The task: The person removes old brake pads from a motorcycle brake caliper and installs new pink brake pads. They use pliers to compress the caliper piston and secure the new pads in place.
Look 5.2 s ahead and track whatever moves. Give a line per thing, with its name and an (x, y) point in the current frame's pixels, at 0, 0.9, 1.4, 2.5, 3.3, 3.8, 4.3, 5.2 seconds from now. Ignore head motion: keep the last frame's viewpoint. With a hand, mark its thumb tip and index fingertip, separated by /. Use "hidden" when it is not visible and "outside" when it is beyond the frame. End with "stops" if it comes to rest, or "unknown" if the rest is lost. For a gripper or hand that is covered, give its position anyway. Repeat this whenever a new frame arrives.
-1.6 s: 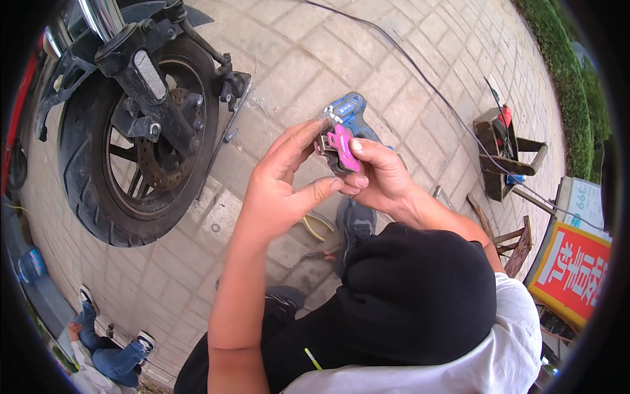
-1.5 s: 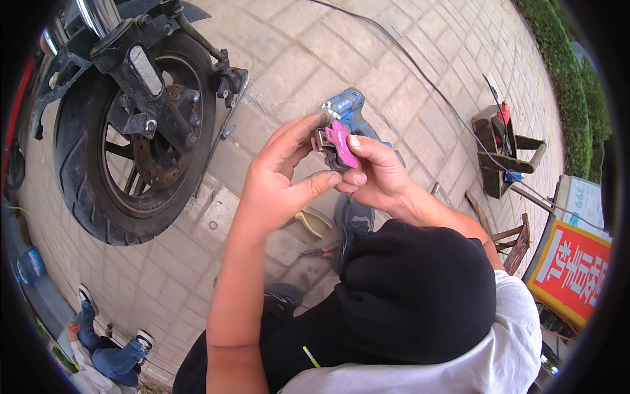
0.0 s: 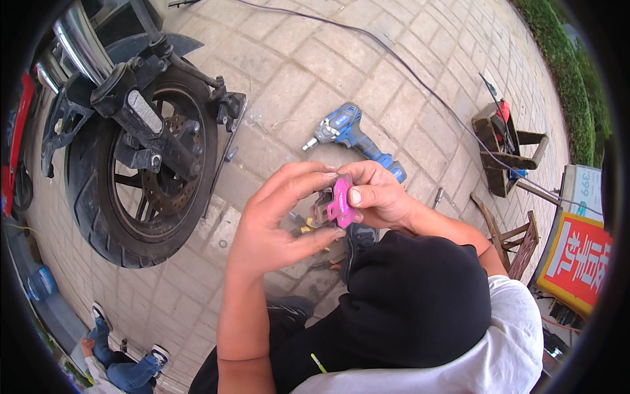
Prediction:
pink brake pads with spring clip: (336, 203) (327, 178) (333, 167) (372, 167) (327, 158) (319, 157) (311, 151) (313, 160)
black brake caliper: (230, 107) (230, 107) (230, 107) (304, 148) (293, 151) (289, 149) (283, 147) (289, 148)
left hand: (337, 232)/(330, 177) (312, 200)/(308, 166) (265, 155)/(257, 136) (274, 156)/(300, 130) (257, 143)/(291, 128) (277, 150)/(285, 129) (329, 158)/(280, 138) (289, 152)/(284, 136)
right hand: (351, 192)/(326, 193) (338, 170)/(323, 172) (345, 160)/(334, 163) (386, 154)/(366, 161) (330, 167)/(336, 154) (323, 167)/(331, 154) (326, 161)/(324, 148) (324, 172)/(330, 159)

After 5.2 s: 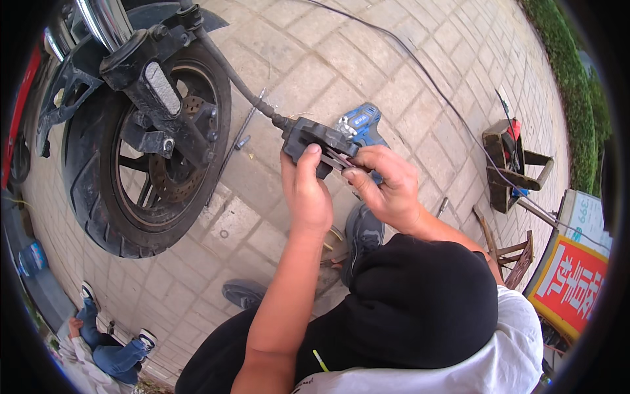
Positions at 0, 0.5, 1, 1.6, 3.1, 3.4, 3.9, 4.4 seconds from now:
pink brake pads with spring clip: (338, 160) (343, 156) (356, 153) (362, 154) (365, 167) (358, 179) (361, 188) (359, 183)
black brake caliper: (317, 145) (325, 141) (339, 140) (342, 145) (287, 130) (257, 97) stops
left hand: (313, 148)/(307, 130) (316, 142)/(320, 130) (321, 143)/(326, 129) (329, 152)/(329, 132) (282, 133)/(259, 120) (310, 177)/(298, 152) (336, 208)/(333, 190) (335, 195)/(333, 175)
right hand: (346, 173)/(356, 161) (353, 168)/(364, 161) (355, 168)/(370, 145) (356, 167)/(373, 136) (363, 180)/(386, 164) (356, 197)/(377, 173) (357, 211)/(365, 176) (359, 208)/(355, 170)

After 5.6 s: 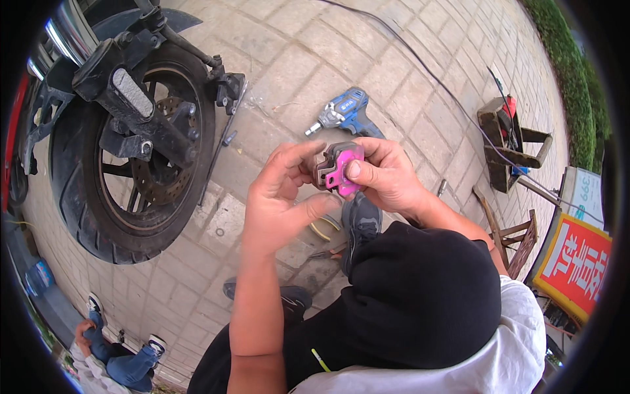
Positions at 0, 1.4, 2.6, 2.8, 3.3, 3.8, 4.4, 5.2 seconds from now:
pink brake pads with spring clip: (341, 169) (344, 170) (347, 163) (348, 167) (355, 155) (349, 158) (348, 172) (352, 192)
left hand: (339, 196)/(326, 151) (345, 209)/(328, 147) (326, 172)/(311, 129) (329, 175)/(315, 130) (329, 167)/(328, 134) (339, 184)/(330, 133) (341, 203)/(336, 146) (335, 219)/(330, 183)
right hand: (349, 165)/(334, 164) (355, 211)/(335, 135) (352, 189)/(355, 131) (357, 183)/(345, 146) (374, 151)/(352, 151) (366, 149)/(346, 156) (364, 165)/(342, 169) (363, 193)/(342, 183)

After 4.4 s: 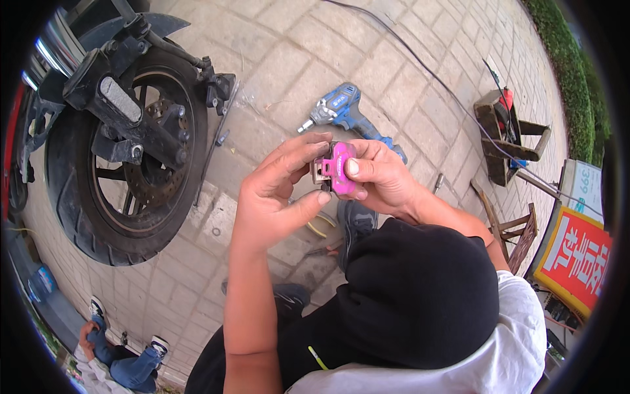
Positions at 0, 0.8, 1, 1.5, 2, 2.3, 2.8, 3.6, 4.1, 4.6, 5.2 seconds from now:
pink brake pads with spring clip: (336, 168) (340, 189) (340, 185) (337, 180) (335, 177) (333, 170) (333, 180) (332, 183) (330, 171) (329, 174) (328, 186)
left hand: (330, 200)/(323, 143) (324, 217)/(317, 181) (323, 212)/(319, 178) (321, 209)/(323, 168) (321, 200)/(313, 157) (319, 201)/(306, 143) (328, 212)/(320, 156) (329, 217)/(320, 159) (322, 205)/(310, 146) (321, 204)/(312, 145) (319, 221)/(310, 149)
right hand: (352, 161)/(330, 166) (351, 190)/(330, 180) (349, 189)/(329, 179) (345, 175)/(326, 177) (346, 172)/(326, 177) (350, 164)/(331, 171) (344, 176)/(326, 178) (345, 180)/(325, 179) (347, 166)/(324, 171) (342, 167)/(320, 172) (341, 184)/(321, 177)

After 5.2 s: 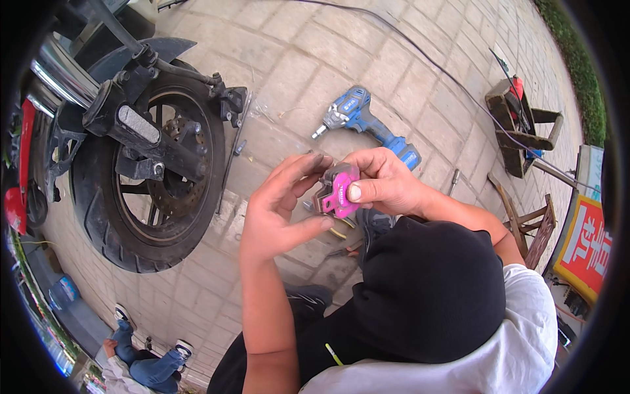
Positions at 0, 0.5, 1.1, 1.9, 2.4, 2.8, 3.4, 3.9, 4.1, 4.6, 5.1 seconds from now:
pink brake pads with spring clip: (339, 191) (338, 191) (359, 164) (388, 171) (342, 148) (329, 147) (322, 139) (322, 137) (323, 136) (320, 132) (315, 133)
black brake caliper: (232, 102) (232, 102) (247, 105) (316, 136) (302, 148) (294, 148) (293, 142) (294, 141) (296, 141) (295, 137) (292, 136)
left hand: (332, 224)/(319, 157) (336, 224)/(326, 172) (212, 118)/(222, 122) (259, 136)/(310, 103) (257, 138)/(292, 122) (270, 137)/(288, 124) (284, 128)/(282, 121) (286, 128)/(285, 120) (282, 129)/(286, 120) (277, 131)/(283, 121) (283, 129)/(276, 121)
right hand: (350, 189)/(332, 183) (349, 188)/(330, 181) (368, 164)/(354, 159) (402, 167)/(379, 167) (346, 162)/(349, 145) (330, 162)/(334, 146) (324, 153)/(329, 142) (329, 148)/(330, 141) (331, 145)/(333, 144) (328, 140)/(329, 138) (323, 142)/(325, 138)

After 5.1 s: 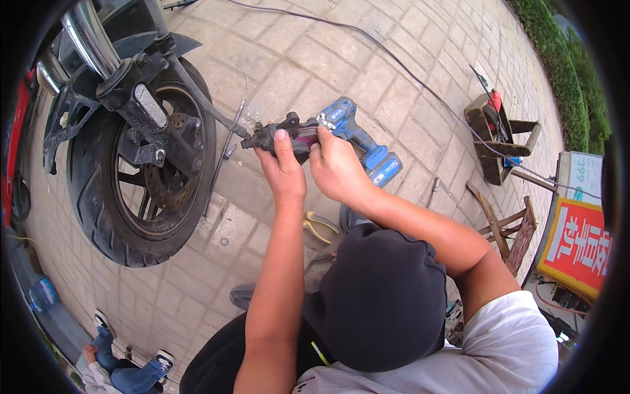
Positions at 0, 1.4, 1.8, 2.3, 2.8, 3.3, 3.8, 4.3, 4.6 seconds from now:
pink brake pads with spring clip: (306, 137) (308, 178) (308, 172) (299, 173) (303, 176) (308, 173) (320, 163) (317, 151) (285, 165)
black brake caliper: (286, 137) (292, 163) (295, 163) (291, 166) (287, 164) (295, 164) (305, 153) (303, 140) (271, 156)
left hand: (277, 130)/(269, 125) (292, 171)/(278, 140) (326, 183)/(266, 142) (317, 184)/(261, 143) (289, 174)/(254, 145) (297, 174)/(261, 142) (305, 171)/(295, 134) (290, 150)/(299, 128) (271, 166)/(264, 143)
right hand: (313, 146)/(315, 143) (318, 198)/(303, 142) (326, 187)/(311, 140) (320, 184)/(304, 144) (320, 186)/(305, 145) (322, 190)/(309, 143) (330, 176)/(321, 133) (340, 173)/(353, 156) (318, 237)/(317, 216)

